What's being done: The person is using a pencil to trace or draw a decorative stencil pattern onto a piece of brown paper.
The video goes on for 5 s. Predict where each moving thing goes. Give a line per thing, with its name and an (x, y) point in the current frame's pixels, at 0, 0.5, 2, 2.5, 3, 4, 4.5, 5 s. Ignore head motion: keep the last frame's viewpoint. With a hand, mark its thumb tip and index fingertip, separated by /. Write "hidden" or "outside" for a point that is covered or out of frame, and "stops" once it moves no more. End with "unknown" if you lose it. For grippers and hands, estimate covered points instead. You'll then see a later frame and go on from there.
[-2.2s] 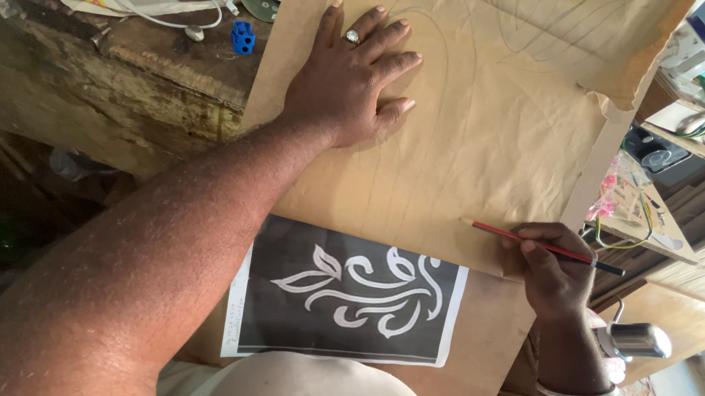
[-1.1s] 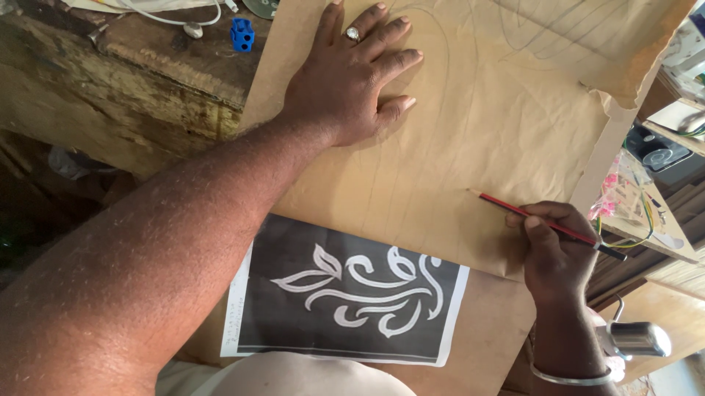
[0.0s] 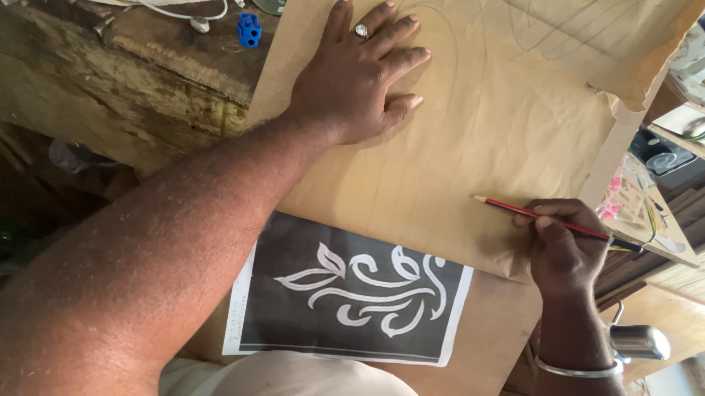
red and black pencil: (553, 221) (561, 194) (563, 190) (554, 216) (555, 229) (555, 216) (565, 178) (580, 147)
right hand: (546, 222)/(540, 216) (550, 190)/(548, 182) (550, 186)/(551, 177) (547, 215)/(541, 210) (544, 229)/(536, 224) (544, 214)/(540, 208) (553, 174)/(553, 167) (568, 141)/(571, 135)

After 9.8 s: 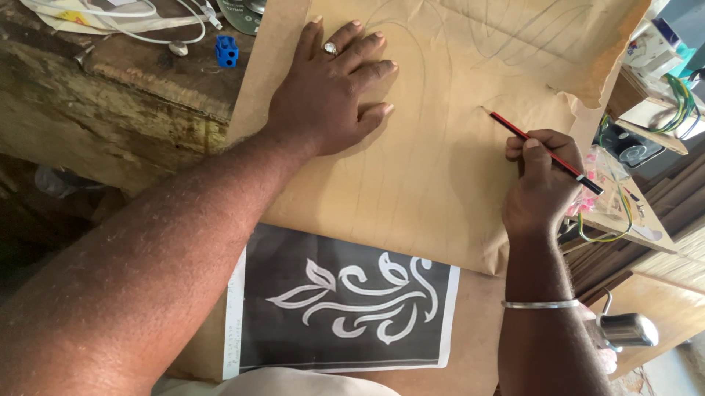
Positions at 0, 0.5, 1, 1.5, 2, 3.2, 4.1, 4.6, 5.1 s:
red and black pencil: (542, 150) (532, 170) (524, 205) (523, 254) (558, 217) (567, 162) (566, 164) (557, 169) (559, 169)
right hand: (533, 142)/(534, 137) (523, 167)/(518, 160) (516, 206)/(506, 198) (514, 256)/(504, 251) (555, 217)/(547, 214) (560, 154)/(562, 149) (559, 157)/(560, 151) (547, 165)/(547, 160) (549, 163)/(549, 157)

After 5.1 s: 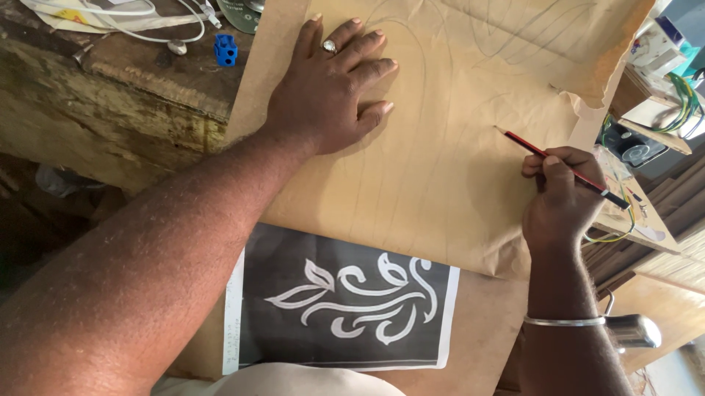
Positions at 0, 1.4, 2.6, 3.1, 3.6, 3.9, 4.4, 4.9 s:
red and black pencil: (562, 167) (556, 191) (545, 233) (549, 247) (563, 193) (570, 164) (561, 179) (550, 224)
right hand: (552, 162)/(552, 156) (550, 194)/(536, 190) (535, 237)/(525, 237) (540, 255)/(528, 250) (556, 193)/(548, 190) (560, 160)/(560, 154) (553, 178)/(548, 170) (542, 228)/(532, 223)

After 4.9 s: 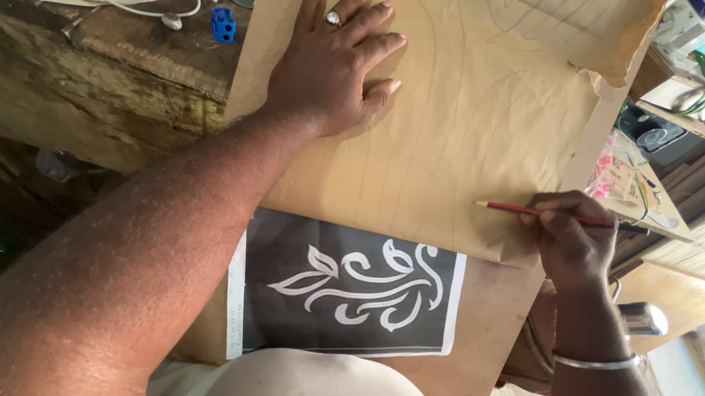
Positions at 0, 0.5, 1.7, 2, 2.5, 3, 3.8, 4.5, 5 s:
red and black pencil: (560, 216) (559, 254) (573, 176) (558, 212) (552, 253) (552, 253) (546, 250) stops
right hand: (551, 220)/(541, 214) (553, 257)/(541, 253) (563, 174)/(556, 171) (548, 212)/(538, 208) (542, 256)/(531, 252) (547, 256)/(535, 257) (541, 252)/(530, 248) stops

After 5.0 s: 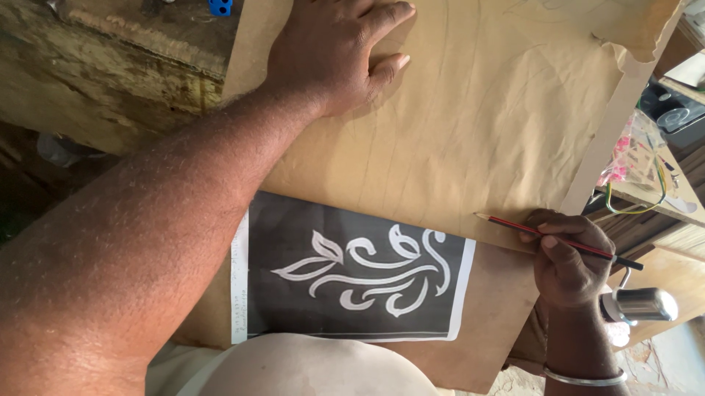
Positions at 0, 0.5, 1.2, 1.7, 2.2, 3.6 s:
left hand: (400, 61)/(403, 5) (402, 61)/(407, 3) (402, 61)/(399, 11) (403, 60)/(389, 21) (405, 56)/(382, 27) (405, 55)/(368, 45)

